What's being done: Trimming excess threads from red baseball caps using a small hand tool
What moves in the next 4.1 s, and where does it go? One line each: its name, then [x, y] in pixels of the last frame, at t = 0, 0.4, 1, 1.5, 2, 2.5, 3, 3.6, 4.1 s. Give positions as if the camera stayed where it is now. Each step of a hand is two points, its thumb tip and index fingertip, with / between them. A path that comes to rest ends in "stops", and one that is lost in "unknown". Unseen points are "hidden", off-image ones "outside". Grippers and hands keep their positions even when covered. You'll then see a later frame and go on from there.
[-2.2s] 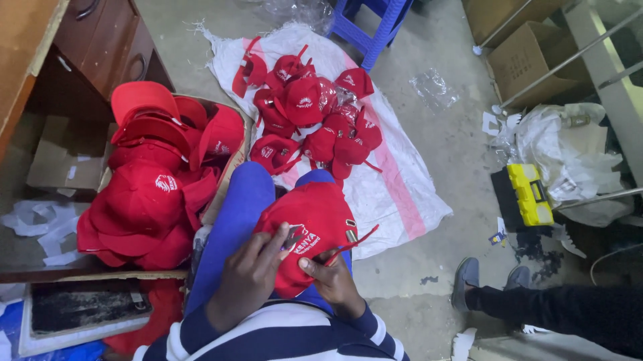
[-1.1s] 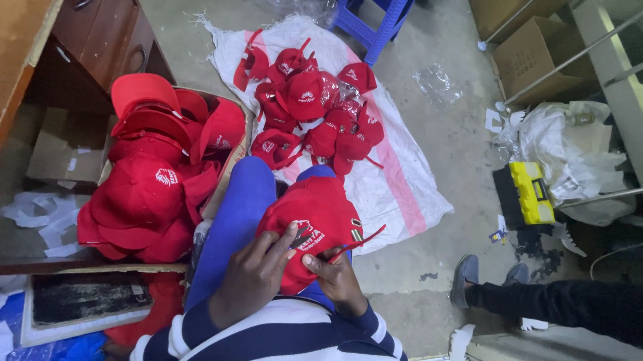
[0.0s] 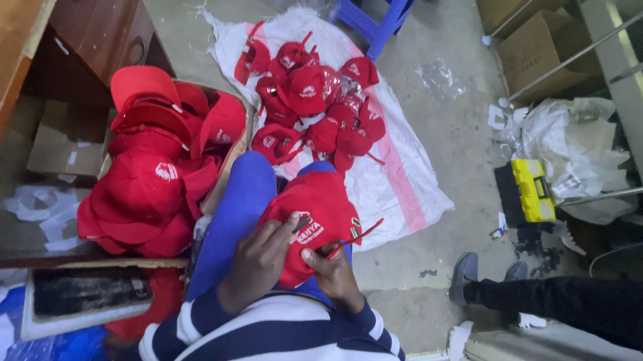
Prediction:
purple thread snips: [299, 225] [296, 244] [301, 242] [298, 241] [293, 238] [300, 243] [297, 244] [300, 240] [300, 237]
left hand: [286, 242]/[296, 217] [289, 256]/[293, 229] [294, 258]/[295, 230] [290, 253]/[292, 228] [288, 250]/[292, 222] [293, 251]/[300, 229] [292, 252]/[299, 231] [292, 247]/[301, 231] [292, 243]/[301, 226]
right hand: [305, 254]/[302, 241] [316, 240]/[320, 236] [314, 245]/[320, 244] [312, 246]/[312, 236] [308, 250]/[309, 236] [310, 249]/[311, 252] [310, 250]/[309, 248] stops

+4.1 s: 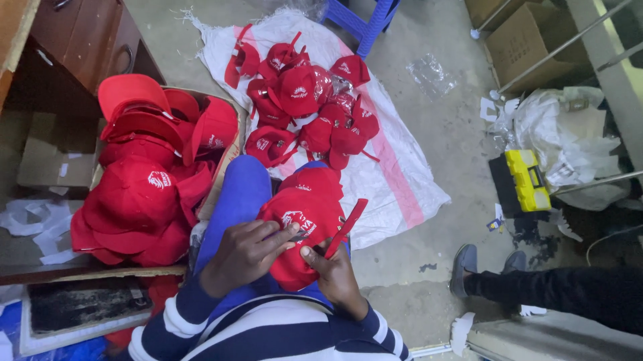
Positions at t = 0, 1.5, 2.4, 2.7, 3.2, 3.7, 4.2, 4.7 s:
red cap with Kenya lion logo: [300, 232] [302, 235] [299, 235] [280, 218] [235, 220] [233, 224] [280, 191] [234, 223]
purple thread snips: [296, 236] [289, 231] [289, 231] [283, 245] [266, 267] [280, 264] [271, 266] [290, 274]
left hand: [288, 242]/[297, 225] [279, 238]/[290, 225] [279, 238]/[288, 224] [304, 259]/[302, 237] [292, 280]/[282, 287] [304, 277]/[304, 283] [289, 282]/[282, 287] [305, 289]/[301, 295]
right hand: [305, 250]/[302, 248] [301, 255]/[297, 256] [299, 256]/[293, 254] [293, 262]/[283, 246] [317, 181]/[271, 194] [275, 193]/[268, 196] [301, 182]/[292, 179] [274, 186]/[250, 208]

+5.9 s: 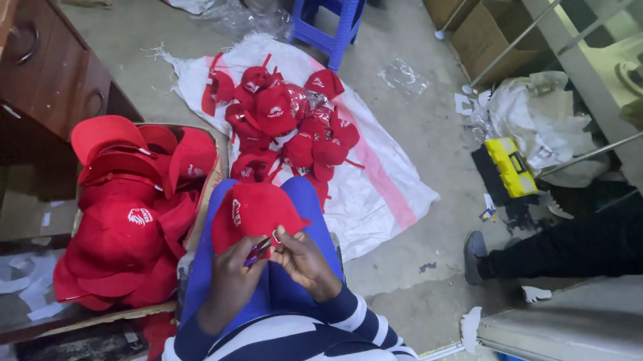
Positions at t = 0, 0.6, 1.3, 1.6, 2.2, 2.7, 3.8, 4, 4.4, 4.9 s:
red cap with Kenya lion logo: [256, 219] [264, 212] [276, 217] [283, 212] [277, 212] [277, 214] [289, 217] [289, 216] [286, 217] [282, 220]
purple thread snips: [256, 253] [264, 256] [266, 268] [231, 255] [225, 251] [235, 255] [237, 255] [242, 257] [247, 259] [239, 259]
left hand: [265, 260]/[263, 242] [270, 262]/[269, 233] [259, 270]/[276, 246] [246, 267]/[263, 244] [255, 245]/[250, 251] [260, 251]/[258, 250] [260, 256]/[262, 258] [264, 260]/[261, 255] [265, 257]/[264, 257] [256, 256]/[250, 245]
right hand: [281, 229]/[271, 234] [279, 241]/[273, 230] [283, 247]/[280, 223] [291, 237]/[284, 223] [294, 242]/[293, 222] [288, 244]/[289, 224] [291, 246]/[287, 232] [287, 246]/[285, 229] [280, 250]/[284, 225] [280, 256]/[281, 236]

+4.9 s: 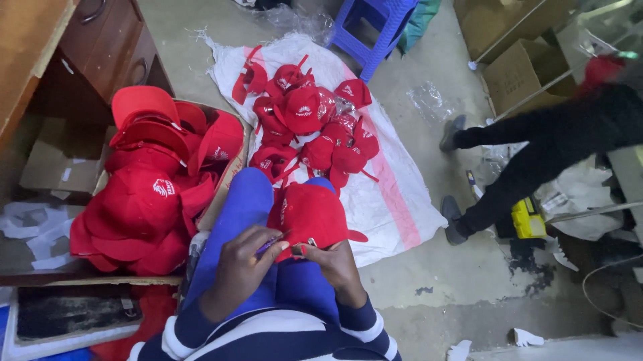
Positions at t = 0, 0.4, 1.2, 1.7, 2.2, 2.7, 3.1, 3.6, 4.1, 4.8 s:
red cap with Kenya lion logo: [311, 216] [296, 222] [288, 223] [305, 218] [312, 216] [317, 217] [320, 218] [319, 230] [311, 220] [315, 222]
purple thread snips: [267, 246] [277, 252] [263, 249] [262, 247] [268, 238] [274, 244] [262, 237] [298, 251] stops
left hand: [284, 246]/[280, 234] [294, 267]/[289, 267] [283, 263]/[281, 250] [277, 257]/[274, 257] [278, 247]/[276, 233] [278, 256]/[271, 255] [289, 244]/[281, 228] [297, 251]/[297, 220] [293, 246]/[293, 219] [293, 244]/[299, 222]
right hand: [302, 250]/[305, 231] [290, 265]/[287, 252] [313, 258]/[300, 228] [300, 259]/[306, 245] [318, 249]/[314, 237] [298, 260]/[309, 243] [327, 235]/[324, 230] [324, 229]/[325, 227] [327, 228]/[329, 217] [315, 242]/[323, 217]

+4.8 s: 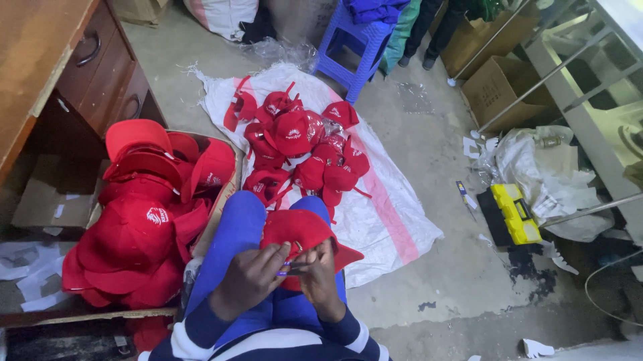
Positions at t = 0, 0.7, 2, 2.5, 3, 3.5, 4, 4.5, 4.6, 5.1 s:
red cap with Kenya lion logo: [303, 243] [280, 270] [125, 245] [122, 239] [107, 246] [133, 260] stops
purple thread snips: [289, 270] [236, 232] [58, 288] [62, 270] [94, 281] [157, 217] [234, 221] [302, 225] [304, 218] [290, 235]
red cap with Magical Kenya sun logo: hidden hidden hidden [254, 204] [249, 214] [265, 190] [309, 244] [304, 283] stops
red cap with white logo and strap: [340, 180] [340, 180] [340, 180] [340, 180] [340, 180] [340, 180] [340, 180] [340, 180] [340, 180] [321, 214]
left hand: [283, 267]/[287, 243] [245, 232]/[249, 233] [65, 279]/[70, 278] [80, 253]/[69, 243] [88, 259]/[96, 263] [166, 211]/[166, 207] [307, 220]/[318, 212] [307, 227]/[313, 229] [309, 221]/[314, 226] [296, 239]/[300, 243]
right hand: [305, 263]/[312, 238] [310, 232]/[297, 232] [236, 252]/[228, 248] [268, 206]/[268, 211] [261, 189]/[264, 191] [285, 185]/[290, 189] [315, 286]/[315, 288] [345, 211]/[346, 205] [357, 206]/[358, 199] [329, 208]/[326, 208]

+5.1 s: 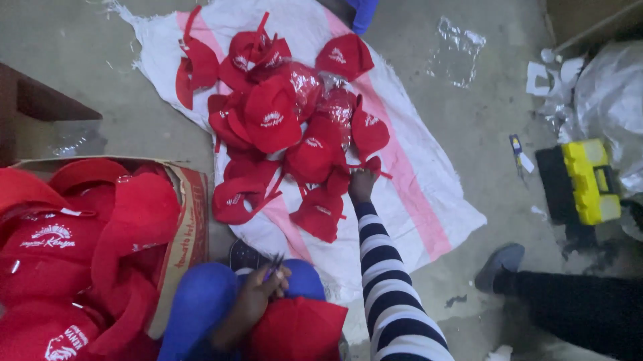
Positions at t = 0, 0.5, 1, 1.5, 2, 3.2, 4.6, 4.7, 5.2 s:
purple thread snips: [272, 269] [272, 208] [282, 208] [291, 211] [282, 217] outside outside outside outside
red cap with white logo and strap: [352, 175] [310, 206] [324, 205] [331, 205] [330, 208] outside outside outside outside
red cap with white logo: [312, 155] [312, 155] [355, 142] [357, 141] [355, 147] outside outside stops
white backing scrap: hidden hidden hidden hidden hidden hidden [292, 305] outside hidden
left hand: [279, 275]/[288, 275] [284, 218]/[278, 211] [292, 209]/[288, 216] [303, 215]/[298, 215] [295, 220]/[293, 215] outside outside outside outside
right hand: [354, 175]/[352, 175] [323, 205]/[322, 191] [361, 146]/[371, 142] [391, 143]/[377, 147] [378, 150]/[375, 149] outside [311, 324]/[304, 301] outside outside

